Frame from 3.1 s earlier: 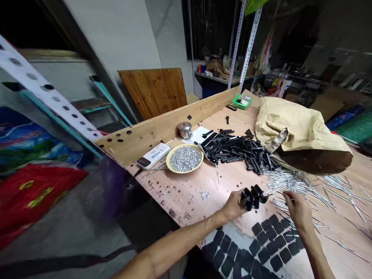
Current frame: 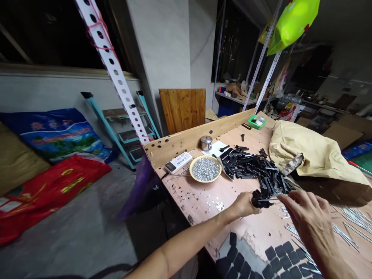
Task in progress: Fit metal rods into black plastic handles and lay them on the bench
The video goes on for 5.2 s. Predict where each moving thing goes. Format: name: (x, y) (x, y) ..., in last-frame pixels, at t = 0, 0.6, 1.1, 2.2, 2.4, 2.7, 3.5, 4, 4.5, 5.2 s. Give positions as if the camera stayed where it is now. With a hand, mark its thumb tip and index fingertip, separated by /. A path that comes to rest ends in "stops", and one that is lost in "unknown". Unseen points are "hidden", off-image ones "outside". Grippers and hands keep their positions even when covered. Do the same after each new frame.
bunch of black plastic handles: (260, 200) (263, 206) (259, 204) (262, 211) (261, 209) (265, 208) (271, 208) (268, 200) (272, 201) (268, 202)
thin metal rod: (273, 200) (281, 213) (276, 208) (267, 199) hidden hidden hidden hidden hidden hidden
left hand: (261, 213)/(261, 207) (268, 223)/(264, 212) (267, 216)/(265, 209) (268, 227)/(264, 221) (269, 225)/(266, 219) (271, 224)/(269, 218) (273, 210)/(272, 207) (272, 205)/(269, 204) (272, 201)/(274, 198) (272, 202)/(272, 198)
right hand: (286, 202)/(276, 197) (290, 214)/(281, 217) (283, 206)/(280, 208) (274, 208)/(268, 201) (271, 204)/(268, 190) (279, 202)/(278, 195) (274, 200)/(270, 200) (270, 201)/(270, 206) unknown

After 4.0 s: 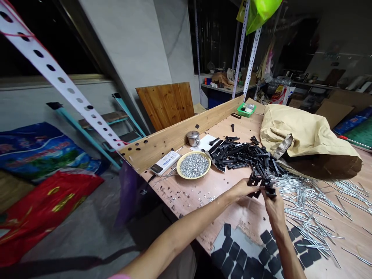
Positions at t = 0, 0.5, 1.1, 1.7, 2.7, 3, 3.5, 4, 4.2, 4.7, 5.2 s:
bunch of black plastic handles: (261, 185) (264, 186) (260, 187) (254, 188) (242, 177) (241, 184) stops
black plastic handle with metal rod: hidden hidden hidden hidden hidden hidden (198, 213) (192, 201) (195, 200) (200, 209) (204, 215)
left hand: (263, 189)/(261, 189) (263, 186)/(264, 183) (262, 187)/(263, 183) (256, 193)/(257, 190) unknown

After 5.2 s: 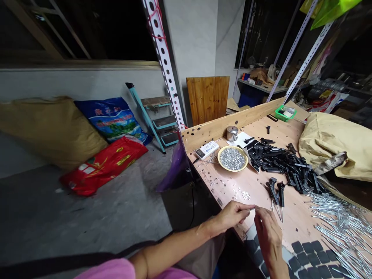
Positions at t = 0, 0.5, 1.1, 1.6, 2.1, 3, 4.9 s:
black plastic handle with metal rod: (246, 209) (247, 215) (245, 223) (237, 221) (257, 226) (338, 264) hidden
black plastic handle with metal rod: hidden hidden hidden hidden hidden (273, 195) (275, 188)
left hand: (254, 212)/(256, 206) (249, 217)/(259, 213) (255, 230)/(259, 227) (254, 226)/(265, 227) (265, 227)/(271, 229) (270, 234)/(269, 221) (286, 204)/(283, 201)
right hand: (258, 214)/(253, 210) (259, 219)/(259, 212) (262, 228)/(257, 225) (266, 228)/(264, 232) (280, 224)/(276, 243) (329, 272)/(321, 273) unknown

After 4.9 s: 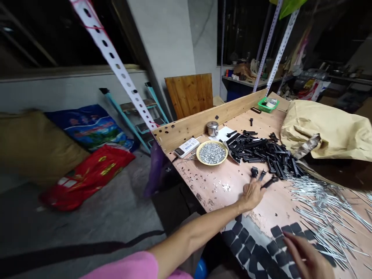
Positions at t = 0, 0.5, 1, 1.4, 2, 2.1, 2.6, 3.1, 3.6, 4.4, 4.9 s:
black plastic handle with metal rod: (254, 175) (211, 216) (200, 204) (211, 197) (218, 203) (218, 205) (222, 213) (226, 218) (230, 224) (264, 270) (312, 241)
left hand: (265, 190)/(264, 187) (219, 192)/(218, 198) (217, 189)/(217, 192) (224, 192)/(231, 192) (231, 202)/(238, 200) (231, 205)/(239, 202) (232, 216)/(239, 216) (234, 220)/(241, 219) (239, 225)/(241, 229) (273, 230)/(276, 236) (259, 216)/(256, 207)

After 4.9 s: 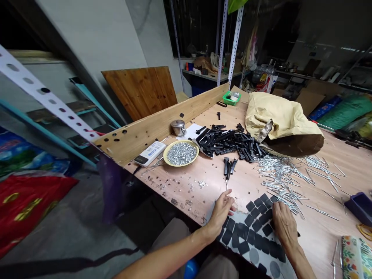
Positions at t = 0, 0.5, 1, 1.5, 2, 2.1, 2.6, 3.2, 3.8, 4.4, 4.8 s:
black plastic handle with metal rod: (226, 165) (226, 165) (226, 165) (226, 165) (226, 165) (226, 165) (228, 167) (188, 191) (185, 187) (186, 189) (197, 192)
left hand: (234, 196)/(231, 190) (231, 189)/(227, 182) (230, 190)/(226, 181) (225, 192)/(220, 182) (214, 189)/(212, 180) (212, 188)/(210, 179) (216, 195)/(224, 191) (192, 189)/(197, 185) (190, 183)/(194, 181) (191, 184)/(195, 183) (202, 190)/(207, 188)
right hand: (278, 209)/(272, 209) (270, 214)/(262, 214) (268, 211)/(264, 215) (262, 218)/(261, 225) (257, 220)/(257, 225) (242, 202)/(243, 208) (229, 190)/(231, 196) (209, 181)/(208, 183) (209, 181)/(208, 184) (206, 180)/(207, 182) (205, 185)/(213, 182)

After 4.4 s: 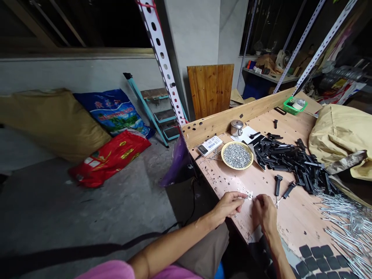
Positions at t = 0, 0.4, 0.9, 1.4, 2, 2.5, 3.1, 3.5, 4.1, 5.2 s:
black plastic handle with metal rod: (238, 200) (250, 210) (255, 218) (258, 223) (260, 231) (261, 232) (250, 233) (266, 236) (252, 214) (250, 209)
black plastic handle with metal rod: (278, 184) (278, 184) (278, 184) (278, 184) (278, 184) (278, 184) (278, 184) (278, 184) (278, 184) (269, 169)
left hand: (248, 200)/(248, 198) (259, 213)/(261, 211) (265, 221)/(267, 217) (270, 228)/(271, 222) (276, 239)/(275, 241) (272, 238)/(276, 239) (275, 249)/(274, 248) (276, 239)/(282, 237) (257, 215)/(261, 213) (255, 209)/(260, 208)
right hand: (257, 198)/(255, 199) (264, 209)/(269, 207) (268, 224)/(270, 218) (275, 234)/(271, 224) (281, 241)/(273, 237) (282, 244)/(275, 238) (285, 248)/(284, 263) (285, 231)/(278, 248) (277, 210)/(273, 212) (270, 170)/(266, 171)

